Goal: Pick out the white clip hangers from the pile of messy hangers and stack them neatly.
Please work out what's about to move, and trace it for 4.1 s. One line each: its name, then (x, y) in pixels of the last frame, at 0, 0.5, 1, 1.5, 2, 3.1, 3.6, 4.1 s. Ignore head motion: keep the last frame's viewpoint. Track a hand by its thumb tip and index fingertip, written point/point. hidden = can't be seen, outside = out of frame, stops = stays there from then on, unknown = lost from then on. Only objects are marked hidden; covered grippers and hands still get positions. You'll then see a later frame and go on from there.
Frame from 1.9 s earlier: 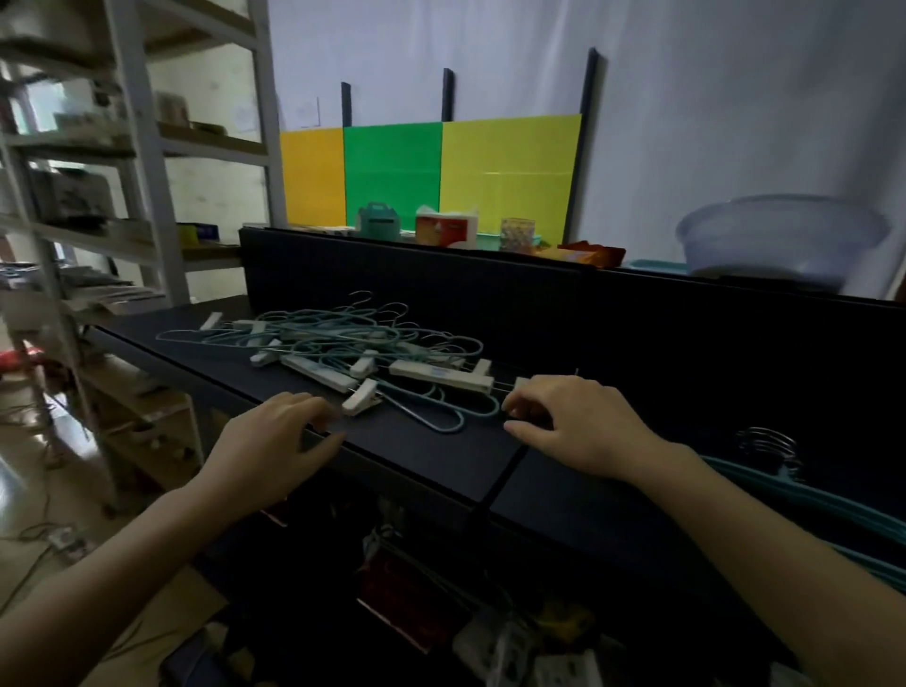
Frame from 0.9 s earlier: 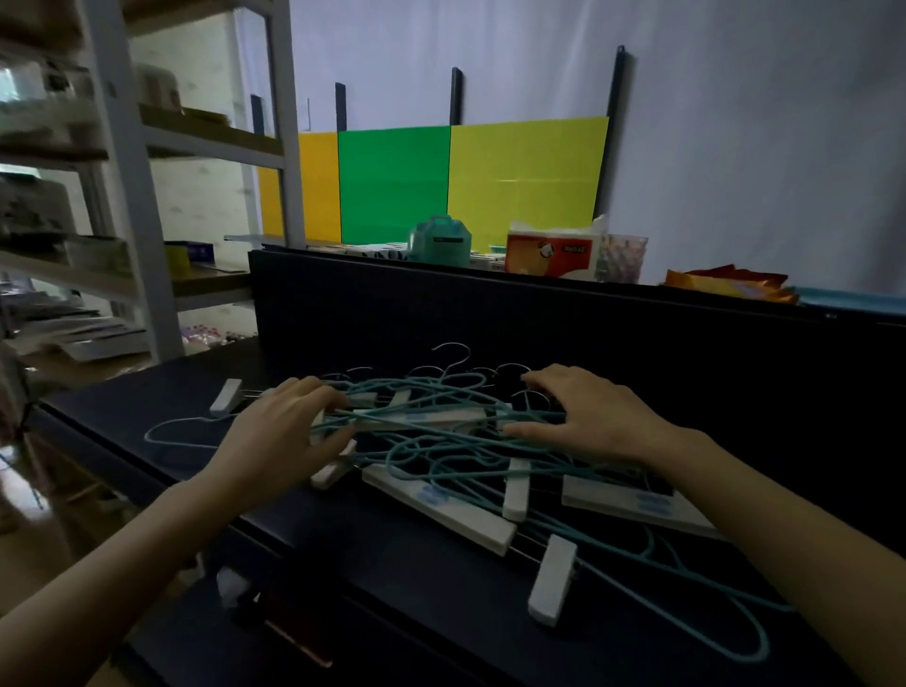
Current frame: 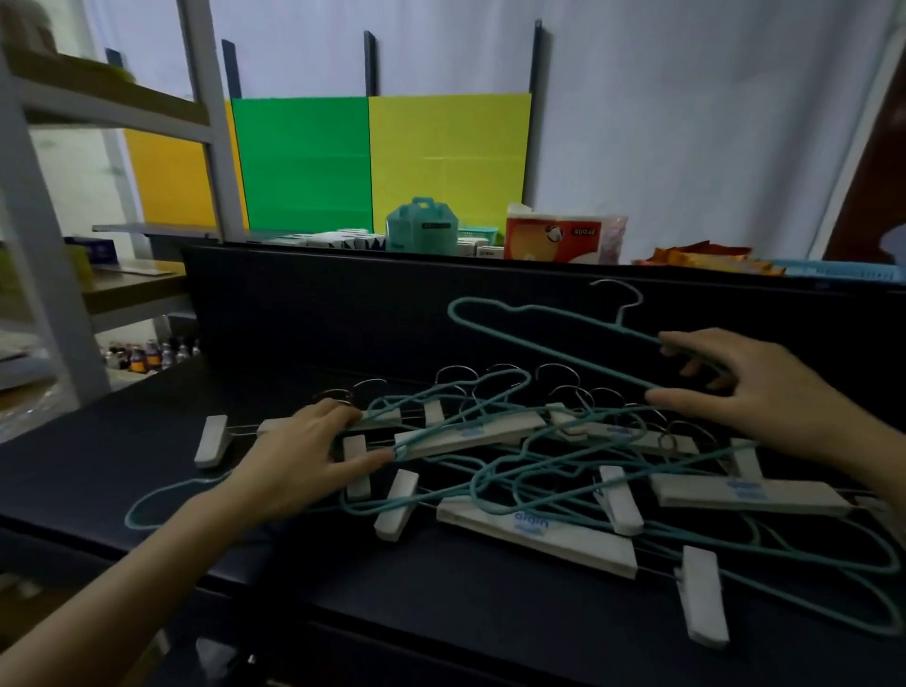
blue hanger: (602, 347) (649, 406) (631, 413) (635, 415) outside outside outside outside
blue hanger: (389, 456) (389, 456) (364, 453) (383, 401) (656, 416) outside outside outside
left hand: (395, 451)/(369, 402) (407, 448)/(374, 410) (331, 509)/(360, 417) (339, 449)/(362, 364) (596, 467)/(615, 372) outside outside outside
right hand: (645, 388)/(646, 331) (692, 458)/(700, 382) (682, 472)/(692, 392) (680, 475)/(696, 392) outside unknown

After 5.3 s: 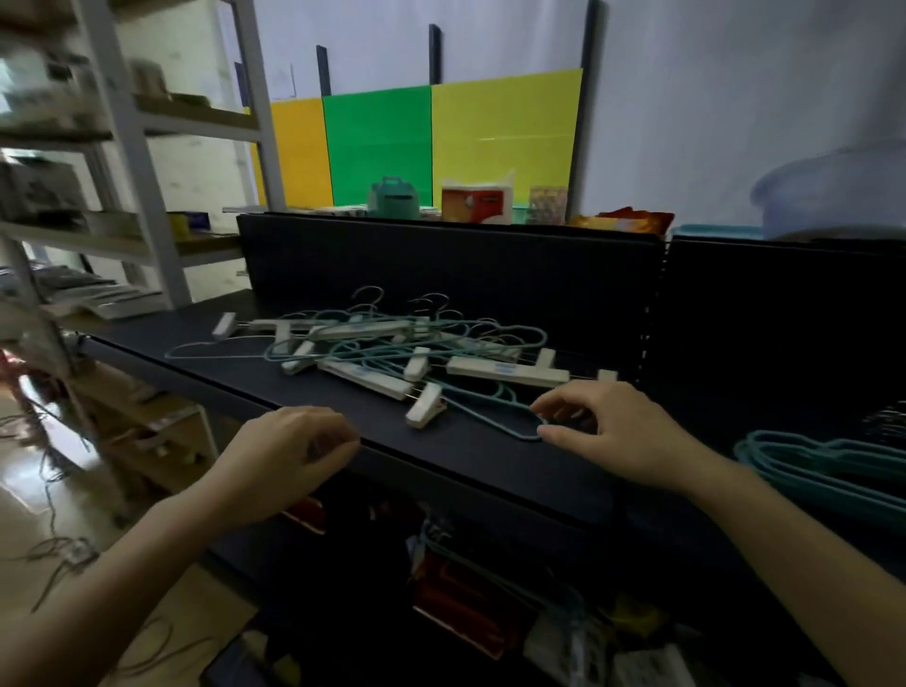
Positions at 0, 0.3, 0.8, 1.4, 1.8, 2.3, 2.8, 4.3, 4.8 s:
blue hanger: hidden hidden (424, 333) (428, 299) (423, 291) (485, 302) (763, 402) outside outside
blue hanger: (375, 331) (375, 331) (375, 331) (375, 331) (368, 332) (429, 308) (599, 380) outside hidden
left hand: (361, 442)/(362, 445) (301, 415)/(306, 418) (310, 347)/(315, 338) (324, 345)/(345, 315) (323, 336)/(348, 307) (362, 315)/(392, 275) (520, 387)/(571, 331) outside (842, 448)/(746, 418)
right hand: (532, 425)/(524, 405) (452, 395)/(452, 380) (450, 354)/(461, 310) (449, 313)/(471, 278) (432, 312)/(483, 282) (497, 338)/(570, 308) (840, 522)/outside outside outside

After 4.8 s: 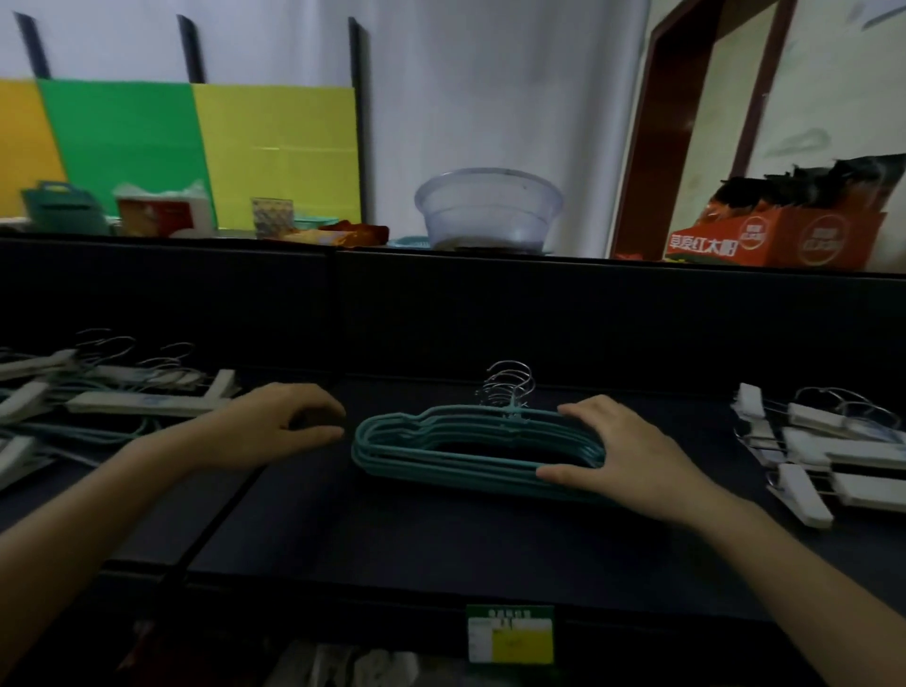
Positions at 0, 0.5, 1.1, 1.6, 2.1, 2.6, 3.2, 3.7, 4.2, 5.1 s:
blue hanger: outside outside outside outside outside outside outside outside outside (449, 457)
white clip hanger: (28, 365) (28, 365) (28, 365) (28, 365) (28, 365) outside (3, 295) (21, 313) (195, 402) (879, 676)
left hand: (338, 433)/(354, 412) (244, 442)/(251, 423) outside outside outside outside outside outside outside/(9, 342) (428, 510)/(437, 414)
right hand: (534, 470)/(547, 400) (453, 430)/(449, 405) (114, 451)/(120, 447) outside outside outside outside outside (106, 435)/(135, 393) outside

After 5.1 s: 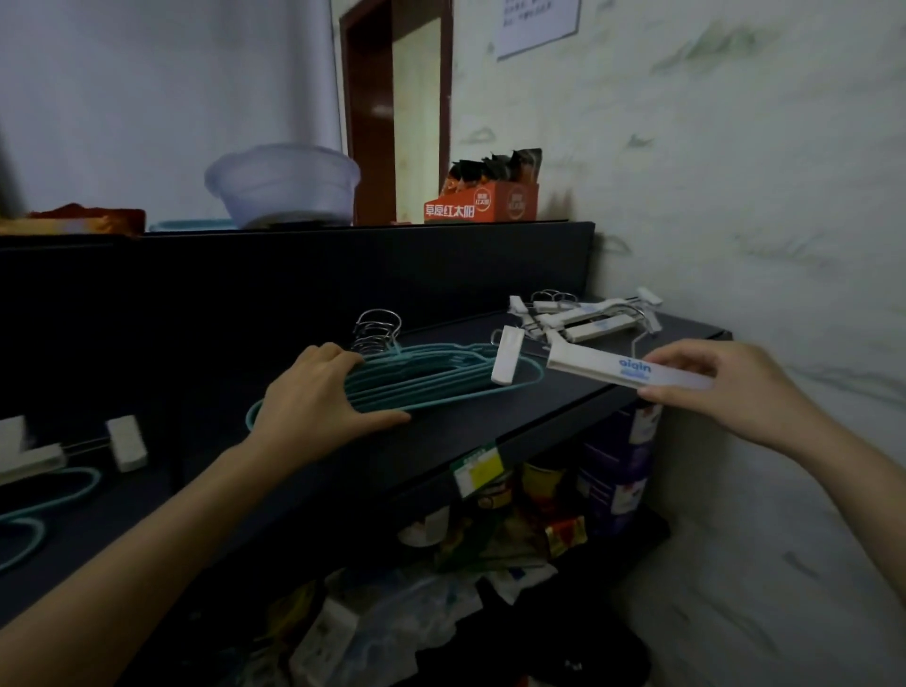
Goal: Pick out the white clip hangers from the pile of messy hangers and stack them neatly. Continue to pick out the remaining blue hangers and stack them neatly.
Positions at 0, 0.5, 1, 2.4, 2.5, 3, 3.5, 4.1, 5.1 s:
blue hanger: (396, 380) (407, 362) (417, 358) (446, 357) (446, 357) hidden hidden hidden hidden
white clip hanger: (630, 370) (570, 310) (557, 294) hidden hidden hidden hidden hidden hidden
white clip hanger: (21, 465) (21, 465) (21, 465) (21, 465) (21, 465) (21, 465) (21, 465) outside (77, 349)
left hand: (412, 412)/(369, 355) (437, 371)/(379, 338) (461, 338)/(408, 327) (465, 323)/(437, 318) (439, 341)/(410, 335) (184, 521)/(138, 528) outside outside outside
right hand: (636, 398)/(638, 370) (578, 327)/(575, 307) (565, 307)/(563, 289) (513, 288)/(499, 285) (492, 301)/(475, 298) (316, 399)/(290, 395) (40, 466)/(23, 460) outside (36, 365)/(53, 350)

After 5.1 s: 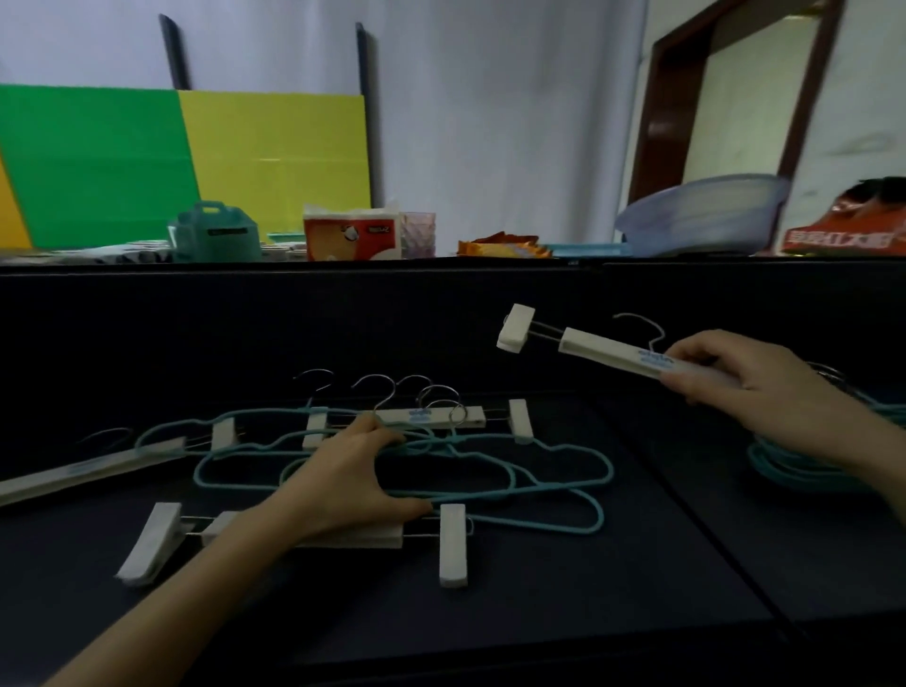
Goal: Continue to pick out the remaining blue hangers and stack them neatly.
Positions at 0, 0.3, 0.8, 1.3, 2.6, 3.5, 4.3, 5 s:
white clip hanger: (648, 363) (749, 385) outside outside outside outside hidden hidden
blue hanger: (411, 465) (463, 427) (767, 429) outside outside outside outside hidden
left hand: (439, 506)/(421, 425) (453, 471)/(426, 387) (812, 481)/(703, 376) outside/(894, 409) outside outside outside outside
right hand: (660, 376)/(653, 363) (789, 414)/(756, 383) outside outside outside outside outside (677, 517)/(637, 501)

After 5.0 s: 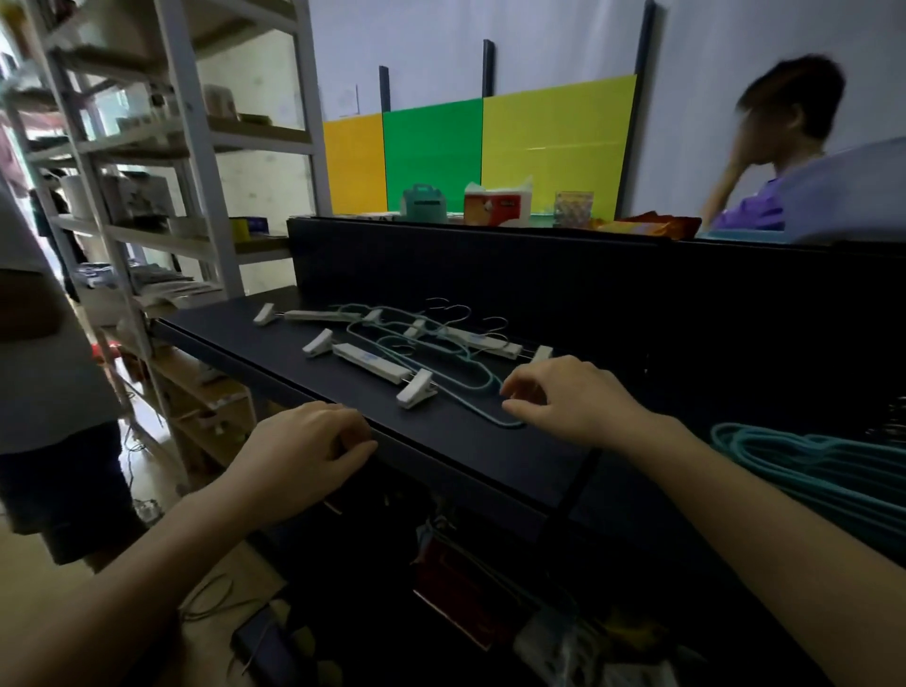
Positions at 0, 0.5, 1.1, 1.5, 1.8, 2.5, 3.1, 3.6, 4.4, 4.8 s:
blue hanger: (422, 356) (422, 356) (425, 350) (456, 301) (480, 307) (545, 323) outside outside outside outside
blue hanger: (403, 326) (403, 326) (403, 326) (403, 326) (401, 325) (433, 299) (741, 444) outside outside hidden
left hand: (383, 437)/(381, 433) (349, 353)/(351, 352) (347, 313)/(349, 317) (366, 310)/(373, 300) (389, 333)/(404, 302) (413, 313)/(457, 275) (761, 492)/(744, 385) outside (698, 392)/(689, 384) (663, 419)/(641, 386)
right hand: (499, 397)/(496, 389) (431, 353)/(440, 323) (403, 358)/(441, 324) (443, 313)/(483, 281) (457, 316)/(513, 289) (523, 349)/(584, 318) outside outside outside outside

